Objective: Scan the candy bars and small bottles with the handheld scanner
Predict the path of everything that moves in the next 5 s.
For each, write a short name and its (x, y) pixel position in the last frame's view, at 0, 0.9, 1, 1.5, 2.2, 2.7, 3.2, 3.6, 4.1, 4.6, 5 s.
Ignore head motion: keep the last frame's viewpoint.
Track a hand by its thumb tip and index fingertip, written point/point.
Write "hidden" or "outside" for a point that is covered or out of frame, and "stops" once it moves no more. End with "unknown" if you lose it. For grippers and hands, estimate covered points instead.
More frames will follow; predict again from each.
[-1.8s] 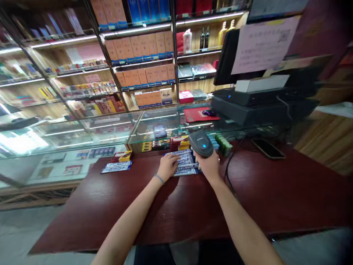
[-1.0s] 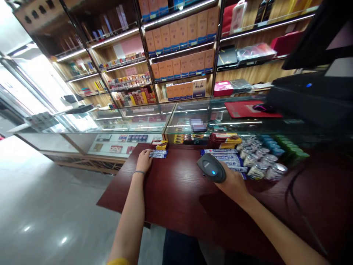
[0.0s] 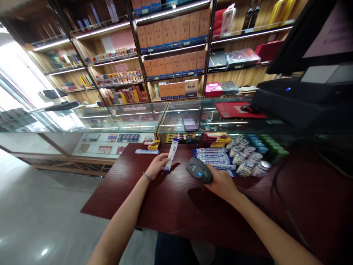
gray handheld barcode scanner: (199, 171) (238, 148) (245, 146) (257, 144) (238, 148) (203, 160) (196, 169) (202, 166) (196, 170) (199, 165) (225, 151)
blue and white candy bar: (172, 155) (203, 151) (211, 152) (223, 151) (215, 152) hidden hidden hidden hidden hidden hidden
blue and white candy bar: (147, 152) (147, 152) (147, 152) (147, 152) (147, 152) (147, 152) (151, 154) (160, 151) (169, 157) (170, 155) (189, 152)
left hand: (172, 159)/(171, 156) (191, 157)/(192, 153) (197, 156)/(199, 153) (210, 156)/(213, 155) (186, 152)/(189, 148) (151, 156)/(152, 151) (149, 157)/(149, 152) (157, 154)/(159, 154) (169, 155)/(170, 153) (169, 155)/(170, 152) (185, 157)/(186, 151)
right hand: (204, 178)/(202, 166) (232, 156)/(241, 147) (237, 154)/(247, 146) (247, 151)/(259, 144) (232, 155)/(238, 147) (204, 168)/(204, 158) (200, 174)/(197, 167) (204, 173)/(202, 162) (200, 178)/(199, 165) (202, 173)/(204, 163) (224, 160)/(230, 151)

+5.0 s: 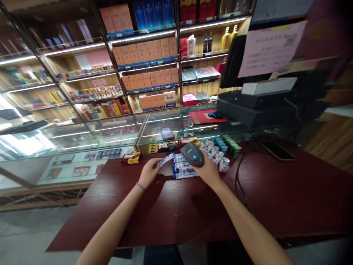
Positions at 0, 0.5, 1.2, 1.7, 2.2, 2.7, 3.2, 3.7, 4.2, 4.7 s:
gray handheld barcode scanner: (192, 155) (208, 146) (205, 148) (188, 157) (178, 168) (181, 168) (175, 174) (175, 173) (196, 152) (224, 142)
blue and white candy bar: (165, 160) (187, 157) (187, 156) hidden hidden hidden hidden hidden hidden hidden
yellow and dark red candy packet: (131, 156) (131, 156) (131, 156) (131, 156) (132, 156) (132, 157) (148, 159) (148, 158) (160, 147) (192, 140)
left hand: (162, 165)/(163, 160) (187, 166)/(190, 163) (184, 164)/(187, 161) (144, 161)/(146, 157) (138, 164)/(135, 155) (134, 161)/(135, 157) (146, 162)/(145, 160) (147, 162)/(145, 159) (157, 148)/(157, 145) (190, 147)/(195, 143)
right hand: (192, 163)/(196, 154) (203, 154)/(209, 147) (201, 155)/(206, 148) (186, 165)/(189, 156) (179, 175)/(178, 167) (181, 174)/(182, 166) (181, 180)/(177, 167) (180, 180)/(177, 170) (195, 160)/(200, 152) (217, 147)/(225, 142)

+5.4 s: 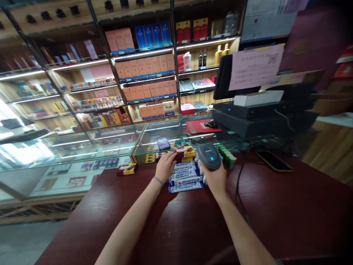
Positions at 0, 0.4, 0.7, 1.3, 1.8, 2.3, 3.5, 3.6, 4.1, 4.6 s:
gray handheld barcode scanner: (209, 156) (182, 168) (167, 183) (169, 184) (168, 189) (173, 180) (210, 155) (209, 156) (188, 168) (182, 171)
yellow and dark red candy packet: (127, 167) (127, 167) (127, 168) (130, 166) (143, 166) (144, 165) (185, 149) stops
left hand: (175, 161)/(177, 154) (134, 173)/(134, 164) (132, 174)/(130, 166) (127, 169)/(128, 167) (139, 171)/(138, 167) (141, 170)/(140, 166) (186, 154)/(190, 150) (179, 156)/(183, 150) (137, 173)/(130, 166) (135, 172)/(134, 170)
right hand: (201, 161)/(209, 156) (181, 176)/(184, 167) (171, 189)/(170, 179) (174, 190)/(171, 179) (175, 194)/(170, 185) (177, 187)/(176, 177) (202, 160)/(210, 156) (201, 161)/(209, 156) (185, 175)/(190, 166) (180, 179)/(184, 170)

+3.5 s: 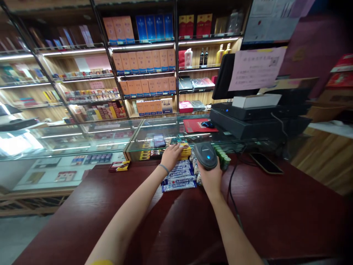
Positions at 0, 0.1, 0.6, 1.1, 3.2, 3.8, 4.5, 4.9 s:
gray handheld barcode scanner: (206, 155) (205, 156) (183, 167) (177, 170) (210, 154) (214, 155) (184, 165) (168, 178)
yellow and dark red candy packet: (120, 164) (120, 164) (120, 164) (121, 167) (173, 141) (180, 144) stops
left hand: (181, 153)/(186, 148) (174, 155)/(178, 149) (130, 170)/(124, 162) (128, 169)/(127, 166) (171, 142)/(171, 142) (185, 149)/(188, 145) (138, 162)/(136, 157) (129, 170)/(125, 163)
right hand: (198, 160)/(206, 156) (197, 161)/(204, 156) (179, 174)/(185, 165) (174, 178)/(178, 169) (202, 158)/(208, 155) (204, 158)/(212, 154) (179, 173)/(184, 165) (168, 184)/(168, 175)

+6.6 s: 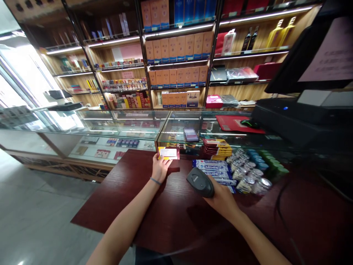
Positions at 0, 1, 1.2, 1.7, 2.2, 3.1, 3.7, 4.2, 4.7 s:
gray handheld barcode scanner: (200, 183) (244, 162) (262, 160) (293, 161) (291, 161) (278, 161) (270, 161) (277, 161) (276, 162)
yellow and dark red candy packet: (169, 153) (174, 151) (191, 139) (222, 141) (223, 142) (218, 142) (218, 142) (220, 141) (222, 143)
left hand: (163, 155)/(160, 154) (173, 148)/(171, 144) (190, 139)/(189, 135) (223, 144)/(225, 142) (226, 149)/(230, 143) (189, 176)/(192, 174) (210, 164)/(215, 154) (229, 150)/(231, 142) (215, 152)/(219, 147)
right hand: (204, 191)/(202, 179) (235, 168)/(237, 161) (254, 165)/(252, 161) (278, 163)/(271, 163) (276, 163)/(272, 165) unknown

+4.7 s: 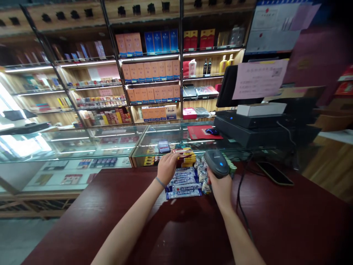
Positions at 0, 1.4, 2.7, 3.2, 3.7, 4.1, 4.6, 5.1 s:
gray handheld barcode scanner: (217, 163) (174, 184) (180, 180) (191, 172) (213, 163) (212, 163) (192, 171) (170, 190)
yellow and dark red candy packet: (183, 151) (183, 151) (183, 151) (183, 151) (183, 151) (185, 153) (149, 167) (143, 169)
yellow and dark red candy packet: (183, 152) (132, 168) (128, 169) (125, 171) stops
left hand: (177, 160)/(180, 156) (132, 172)/(132, 170) (130, 173)/(130, 172) (141, 169)/(143, 164) (189, 157)/(191, 150) (186, 159)/(191, 155) (147, 169)/(146, 169) (140, 172)/(138, 171)
right hand: (207, 167)/(209, 170) (174, 194)/(175, 183) (178, 188)/(181, 178) (187, 179)/(193, 171) (205, 168)/(212, 164) (205, 168)/(211, 164) (187, 178)/(193, 169) (172, 200)/(171, 186)

